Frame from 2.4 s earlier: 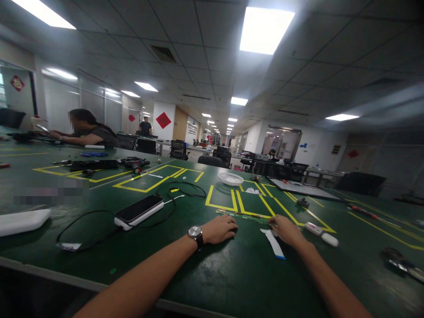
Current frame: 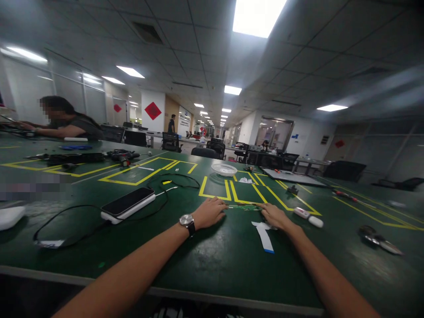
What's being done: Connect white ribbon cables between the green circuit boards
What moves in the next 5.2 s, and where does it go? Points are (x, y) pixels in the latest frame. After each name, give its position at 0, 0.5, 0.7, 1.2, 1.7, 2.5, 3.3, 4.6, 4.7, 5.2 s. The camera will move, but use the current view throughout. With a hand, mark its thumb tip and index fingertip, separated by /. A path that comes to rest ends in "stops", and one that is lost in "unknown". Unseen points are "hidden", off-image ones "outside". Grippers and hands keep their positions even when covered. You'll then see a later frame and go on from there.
long green circuit board: (244, 207) (228, 246) (233, 248) (236, 246) (236, 245) (232, 246) (230, 246) (242, 202) stops
white ribbon cable with blue tip: (264, 237) (264, 237) (264, 237) (268, 241) (272, 238) (259, 235) (257, 235) (259, 223) stops
left hand: (225, 215)/(228, 210) (229, 217)/(234, 214) (230, 222)/(237, 217) (230, 222)/(236, 218) (228, 221)/(233, 216) (228, 221)/(235, 218) (226, 217)/(235, 212) (222, 211)/(228, 208) stops
right hand: (262, 210)/(256, 205) (247, 221)/(236, 217) (253, 211)/(247, 208) (256, 217)/(257, 213) (252, 222)/(248, 217) (242, 220)/(239, 217) (240, 219)/(237, 217) (264, 207)/(263, 201) (263, 210)/(262, 202) (264, 214)/(262, 204)

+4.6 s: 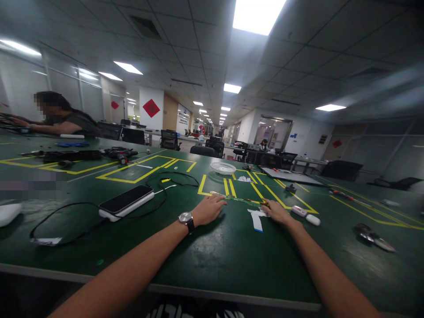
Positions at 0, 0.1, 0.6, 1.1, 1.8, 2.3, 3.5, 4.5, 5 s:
long green circuit board: (241, 201) (241, 200) (242, 201) (243, 202) (232, 204) (214, 222) (236, 245) (233, 242) (232, 242)
white ribbon cable with blue tip: (256, 220) (256, 220) (256, 220) (250, 215) (249, 221) (251, 225) (267, 235) (260, 233) (264, 233)
left hand: (221, 209)/(227, 206) (222, 209)/(227, 206) (222, 209)/(228, 207) (221, 212)/(227, 207) (221, 204)/(226, 199) (220, 204)/(225, 199) (230, 221)/(234, 218) (229, 221)/(234, 218) (227, 219)/(235, 217)
right hand: (262, 206)/(261, 199) (262, 208)/(261, 200) (262, 212)/(260, 202) (264, 208)/(259, 203) (242, 209)/(240, 204) (244, 217)/(235, 211) (247, 219)/(242, 217) (241, 219)/(238, 214) (241, 218)/(238, 216)

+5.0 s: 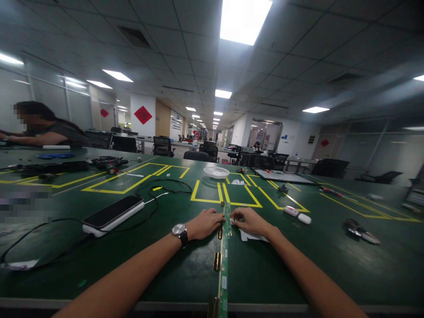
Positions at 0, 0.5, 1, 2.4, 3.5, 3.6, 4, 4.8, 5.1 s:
long green circuit board: (225, 247) (222, 244) (232, 213) (235, 210) (220, 250) (223, 251) (224, 252) stops
white ribbon cable with blue tip: (251, 237) (257, 236) (265, 231) (262, 227) (262, 227) (262, 227) (264, 233) (247, 240) (250, 242)
left hand: (220, 224)/(228, 221) (215, 213)/(224, 207) (217, 216)/(225, 212) (218, 219)/(225, 214) (217, 216)/(221, 212) (217, 217)/(221, 212) (219, 225)/(222, 215) (219, 223)/(219, 215) (219, 224)/(219, 215)
right hand: (234, 222)/(231, 220) (230, 219)/(221, 217) (245, 208)/(244, 205) (248, 210)/(247, 208) (226, 229)/(216, 229) (225, 227)/(216, 228) (252, 214)/(253, 212) (230, 228)/(228, 226) (232, 229)/(230, 227)

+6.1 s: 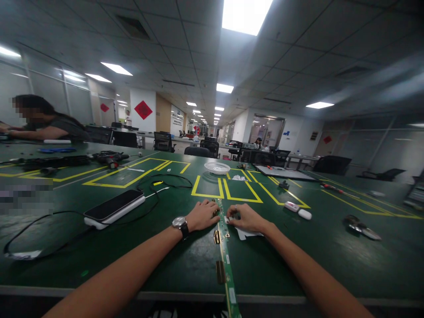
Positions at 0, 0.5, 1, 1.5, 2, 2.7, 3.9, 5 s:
long green circuit board: (225, 246) (222, 234) (227, 211) (232, 206) (232, 207) (223, 227) (235, 233) (233, 238)
white ribbon cable with blue tip: (247, 234) (244, 233) (259, 225) (259, 225) (259, 225) (256, 212) (258, 226) (244, 224)
left hand: (220, 218)/(220, 211) (218, 207)/(220, 202) (214, 200)/(217, 197) (216, 205)/(218, 200) (217, 208)/(218, 202) (216, 204)/(217, 201) (221, 220)/(219, 214) (222, 219)/(222, 214)
right hand: (229, 223)/(227, 219) (224, 214)/(216, 214) (243, 203)/(240, 202) (245, 206)/(244, 203) (244, 203)/(245, 200) (227, 212)/(224, 208) (242, 213)/(238, 209) (230, 215)/(225, 211)

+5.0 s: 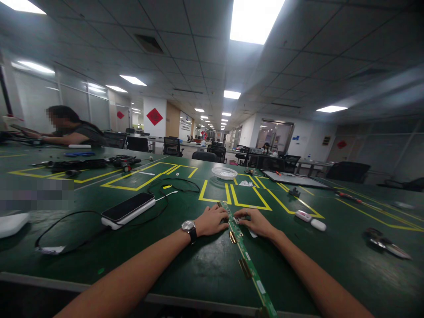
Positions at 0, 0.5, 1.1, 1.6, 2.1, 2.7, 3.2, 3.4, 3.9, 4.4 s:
long green circuit board: (241, 246) (239, 243) (240, 212) (244, 209) (244, 209) (222, 236) (235, 245) stops
white ribbon cable with blue tip: (252, 232) (244, 222) (263, 235) (263, 235) (263, 235) (263, 235) (263, 236) (266, 239) (252, 239) (254, 240)
left hand: (230, 226)/(230, 221) (224, 206)/(228, 202) (221, 206)/(225, 202) (222, 209)/(225, 205) (223, 211)/(225, 205) (223, 210)/(225, 205) (225, 221)/(226, 213) (224, 222)/(224, 217) stops
right hand: (238, 222)/(233, 217) (239, 220)/(228, 220) (259, 210)/(255, 212) (251, 210)/(258, 211) (253, 209)/(257, 210) (233, 220)/(229, 216) (256, 215)/(260, 215) (252, 220)/(251, 219) (237, 223)/(234, 219) (237, 223)/(236, 219)

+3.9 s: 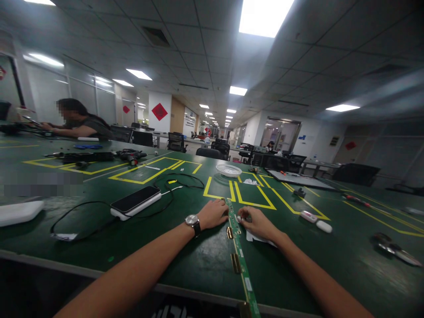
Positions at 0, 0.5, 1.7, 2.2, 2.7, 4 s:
long green circuit board: (238, 243) (239, 242) (237, 243) (235, 229) (228, 221) (231, 219)
left hand: (228, 218)/(227, 215) (229, 218)/(228, 215) (230, 219)/(229, 217) (227, 206)/(229, 203) stops
right hand: (241, 220)/(238, 217) (242, 220)/(240, 216) (239, 220)/(239, 221) (234, 216)/(228, 212) (245, 211)/(243, 209) (254, 211)/(251, 209)

